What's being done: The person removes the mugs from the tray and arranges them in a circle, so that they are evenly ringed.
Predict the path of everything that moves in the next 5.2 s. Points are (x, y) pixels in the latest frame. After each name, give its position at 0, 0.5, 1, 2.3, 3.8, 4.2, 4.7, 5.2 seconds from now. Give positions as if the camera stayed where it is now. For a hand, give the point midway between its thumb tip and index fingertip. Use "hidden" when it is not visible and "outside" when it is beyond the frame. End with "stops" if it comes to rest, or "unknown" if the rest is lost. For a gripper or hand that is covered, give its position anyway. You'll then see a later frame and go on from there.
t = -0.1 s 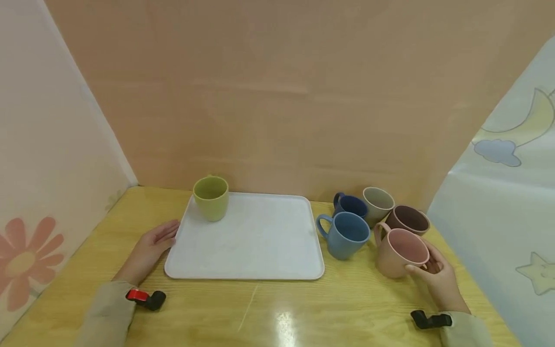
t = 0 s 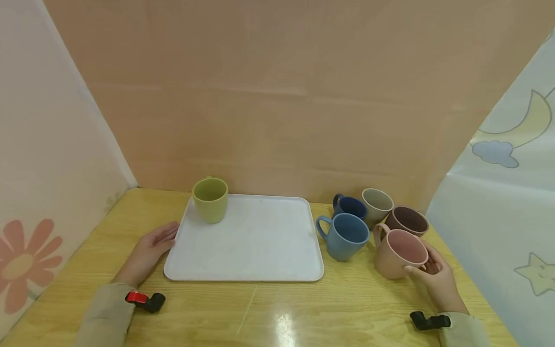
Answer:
yellow-green mug: (210, 200) (210, 200) (210, 200) (210, 200) (211, 201) (212, 201) (213, 201) (221, 212)
right hand: (420, 254) (419, 254) (422, 256) (346, 224) (221, 201) (213, 196) (215, 198) (223, 209)

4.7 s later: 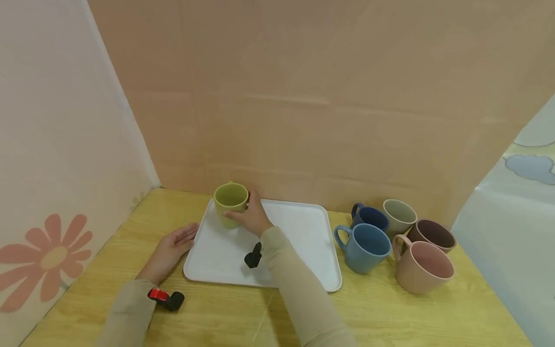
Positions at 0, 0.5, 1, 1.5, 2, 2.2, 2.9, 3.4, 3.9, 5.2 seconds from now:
yellow-green mug: (232, 204) (239, 215) (251, 223) (265, 232) (293, 239) (306, 248) (345, 279) (381, 300) (397, 304) (399, 280)
right hand: (234, 201) (242, 213) (255, 220) (269, 229) (299, 238) (315, 248) (357, 279) (398, 302) (417, 306) (417, 288)

